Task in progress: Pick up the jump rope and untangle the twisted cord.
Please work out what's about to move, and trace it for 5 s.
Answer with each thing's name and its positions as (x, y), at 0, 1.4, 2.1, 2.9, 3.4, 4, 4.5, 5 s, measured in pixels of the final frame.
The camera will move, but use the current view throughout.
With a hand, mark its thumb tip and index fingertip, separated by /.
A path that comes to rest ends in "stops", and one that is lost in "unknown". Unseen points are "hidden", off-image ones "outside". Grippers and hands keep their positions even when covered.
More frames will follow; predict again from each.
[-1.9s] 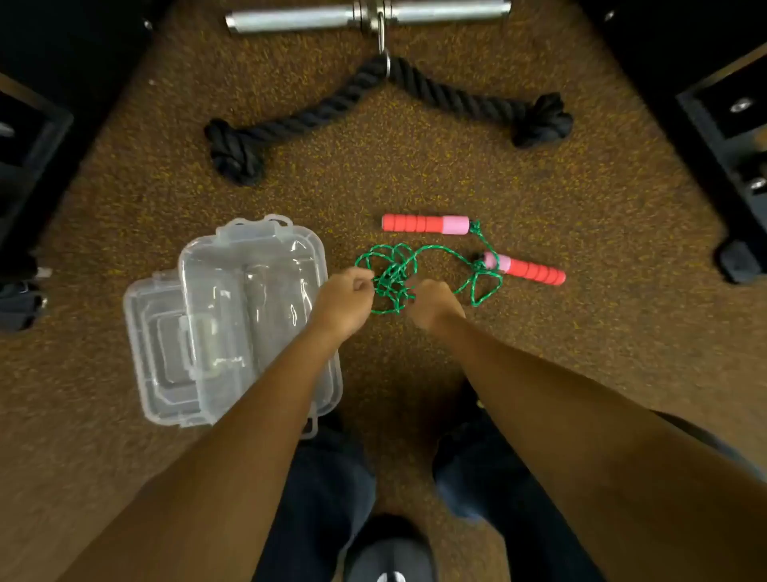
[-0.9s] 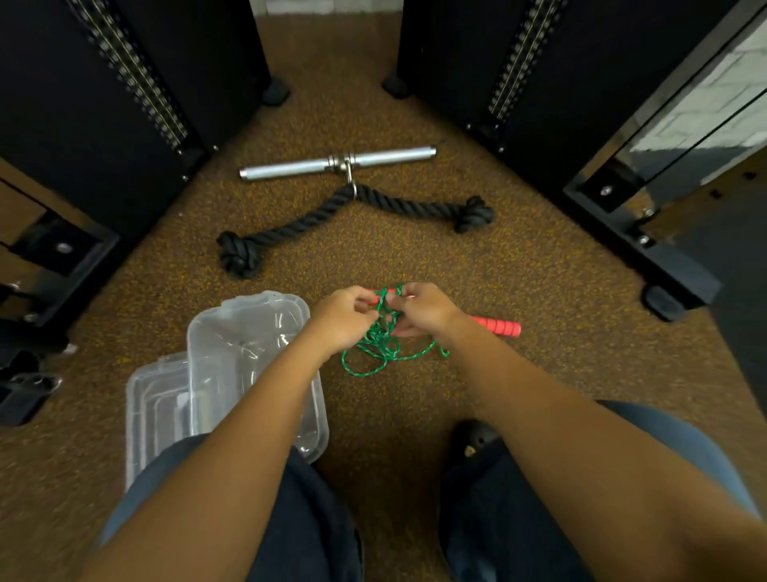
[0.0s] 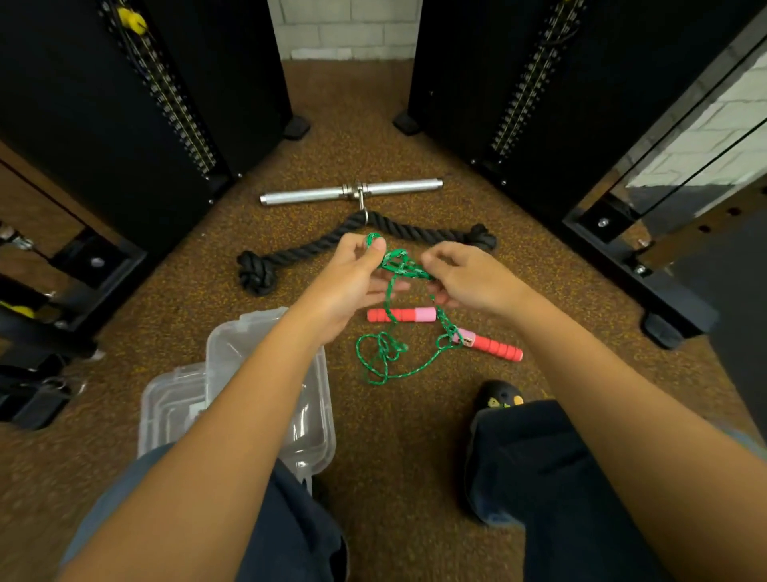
green jump rope with red and pink handles: (407, 312) (419, 305) (418, 303) (412, 310) (408, 312) (402, 327) (401, 308) (400, 317)
left hand: (384, 239)/(384, 249) (420, 286)/(412, 284) (425, 267)/(420, 263) (422, 292)/(405, 288) (421, 306)/(399, 304) (424, 306)/(417, 300) (420, 310)/(385, 320) (422, 301)/(392, 312)
right hand: (421, 251)/(415, 259) (416, 247)/(409, 259) (415, 224)/(404, 235) (444, 198)/(435, 205) (408, 221)/(407, 228) (388, 285)/(391, 273) (442, 195)/(457, 194) (395, 263)/(401, 273)

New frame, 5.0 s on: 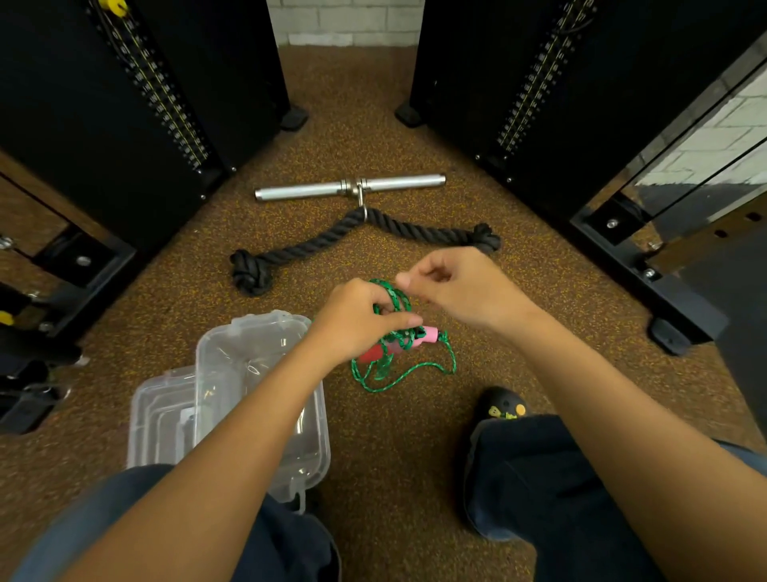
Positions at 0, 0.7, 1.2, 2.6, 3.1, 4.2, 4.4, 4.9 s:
green jump rope with red and pink handles: (398, 334) (405, 321) (411, 314) (399, 314) (398, 313) (393, 318) stops
left hand: (422, 316)/(390, 327) (440, 316)/(428, 283) (433, 270)/(430, 271) (431, 320)/(420, 276) (416, 302)/(402, 293) (422, 317)/(419, 286) (408, 334)/(422, 298) (403, 306)/(418, 284)
right hand: (393, 276)/(399, 286) (419, 238)/(426, 248) (436, 211)/(439, 220) (425, 268)/(419, 260) (409, 274)/(415, 271) (404, 255)/(397, 245) (415, 250)/(406, 237) (397, 287)/(384, 261)

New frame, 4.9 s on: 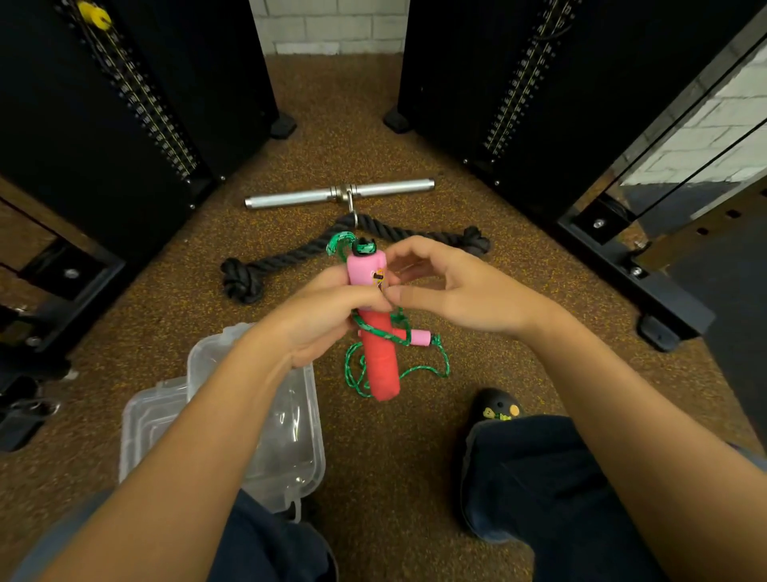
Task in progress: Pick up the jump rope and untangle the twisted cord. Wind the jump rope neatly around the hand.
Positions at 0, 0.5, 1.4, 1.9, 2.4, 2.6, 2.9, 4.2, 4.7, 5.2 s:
green jump rope with red and pink handles: (379, 322) (403, 308) (394, 349) (397, 356) (391, 351) (372, 317) (363, 325) (370, 314) (364, 325) (380, 335)
left hand: (391, 311)/(405, 289) (396, 280)/(407, 248) (409, 278)/(432, 278) (423, 307)/(390, 328) (372, 235)/(345, 293) (325, 206)/(364, 197) (327, 214)/(370, 200) (331, 215)/(375, 209) (375, 249)/(400, 233) (393, 250)/(398, 222)
right hand: (384, 293)/(371, 267) (390, 275)/(403, 246) (425, 305)/(403, 238) (413, 274)/(415, 287) (393, 273)/(398, 301) (400, 283)/(401, 304) (394, 288)/(397, 298) (386, 294)/(387, 283) (371, 330)/(376, 330) (374, 321)/(389, 322)

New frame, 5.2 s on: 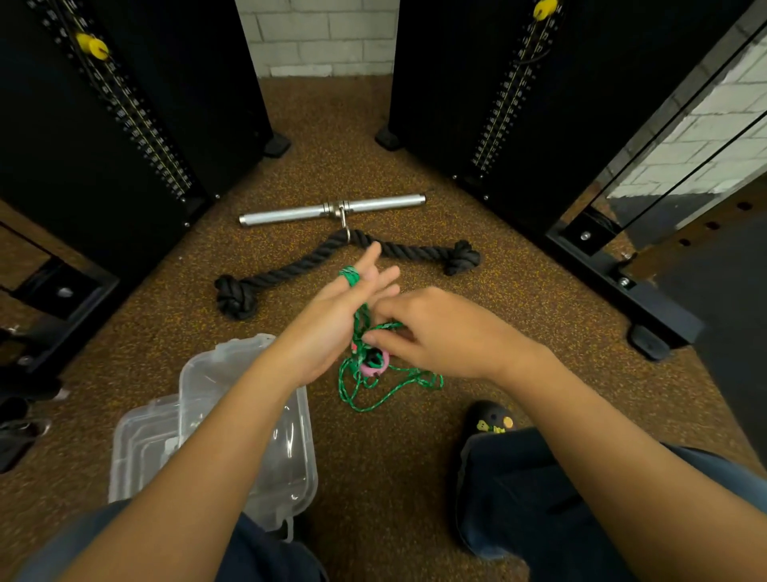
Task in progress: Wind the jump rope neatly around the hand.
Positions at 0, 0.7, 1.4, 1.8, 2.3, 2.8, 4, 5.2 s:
green jump rope with red and pink handles: (367, 350) (365, 347) (375, 353) (355, 338) (364, 337) (360, 330) (354, 327) (338, 313)
left hand: (378, 267)/(383, 240) (363, 248)/(380, 293) (395, 285)/(386, 342) (368, 268)/(355, 320) (395, 287)/(394, 280) (379, 277)/(393, 277) (360, 257)/(367, 270) (288, 233)/(291, 244)
right hand: (360, 337)/(375, 337) (389, 278)/(400, 300) (374, 319)/(390, 313) (401, 315)/(394, 285) (390, 297)/(392, 274) (408, 285)/(401, 253) (390, 277)/(373, 277) (436, 236)/(428, 262)

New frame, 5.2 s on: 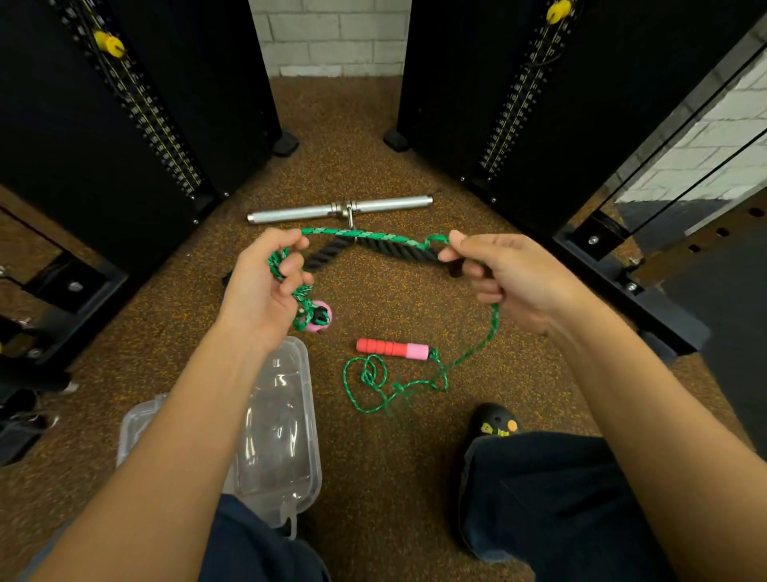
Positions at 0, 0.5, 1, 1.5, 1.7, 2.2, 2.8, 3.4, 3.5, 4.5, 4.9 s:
green jump rope with red and pink handles: (348, 312) (364, 337) (388, 351) (365, 320) (359, 317) (388, 337) (380, 321) (386, 333) (391, 331) (361, 300) (391, 324)
left hand: (300, 232)/(303, 243) (366, 261)/(378, 280) (417, 302)/(450, 323) (345, 237)/(395, 223) (340, 238)/(367, 227) (401, 258)/(418, 353) (360, 238)/(402, 240) (392, 255)/(423, 286) (397, 250)/(419, 317) (359, 234)/(376, 211) (418, 278)/(394, 330)
right hand: (446, 237)/(439, 263) (428, 265)/(427, 250) (401, 279)/(402, 283) (387, 313)/(405, 334) (387, 332)/(397, 335) (396, 311)/(424, 292) (399, 287)/(413, 333) (389, 276)/(391, 292) (392, 273)/(406, 286) (379, 303)/(382, 311) (399, 295)/(400, 271)

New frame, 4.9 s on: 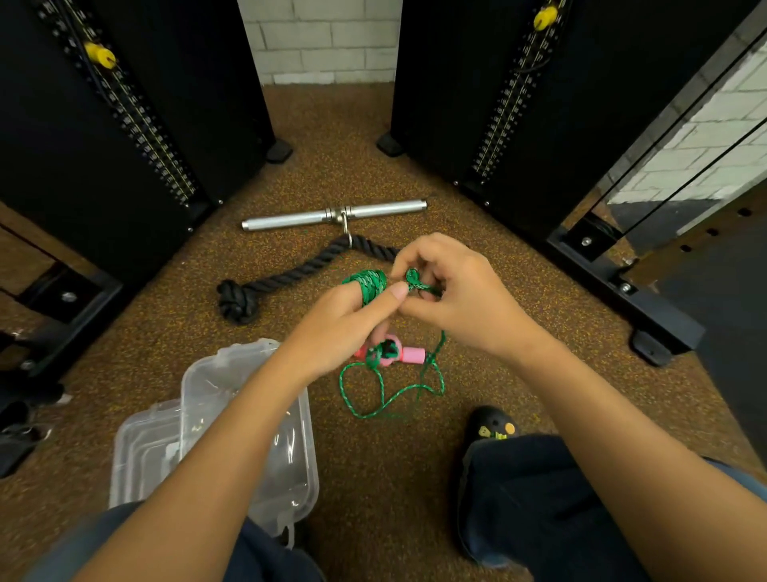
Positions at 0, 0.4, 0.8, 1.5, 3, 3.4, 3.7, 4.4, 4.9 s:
green jump rope with red and pink handles: (383, 330) (365, 317) (358, 312) (383, 340) (389, 336) (341, 293) (380, 335) (379, 319) (344, 301)
left hand: (409, 284)/(387, 336) (386, 288)/(387, 298) (369, 262)/(372, 279) (401, 271)/(407, 321) (386, 262)/(426, 310) (300, 220)/(356, 227) (386, 265)/(406, 343) (378, 245)/(378, 312) (331, 235)/(357, 249)
right hand: (392, 301)/(392, 277) (403, 277)/(406, 275) (414, 270)/(416, 304) (398, 260)/(395, 262) (392, 274)/(401, 299) (375, 321)/(365, 324) (371, 324)/(385, 323) (395, 269)/(398, 291) (363, 328)/(357, 324)

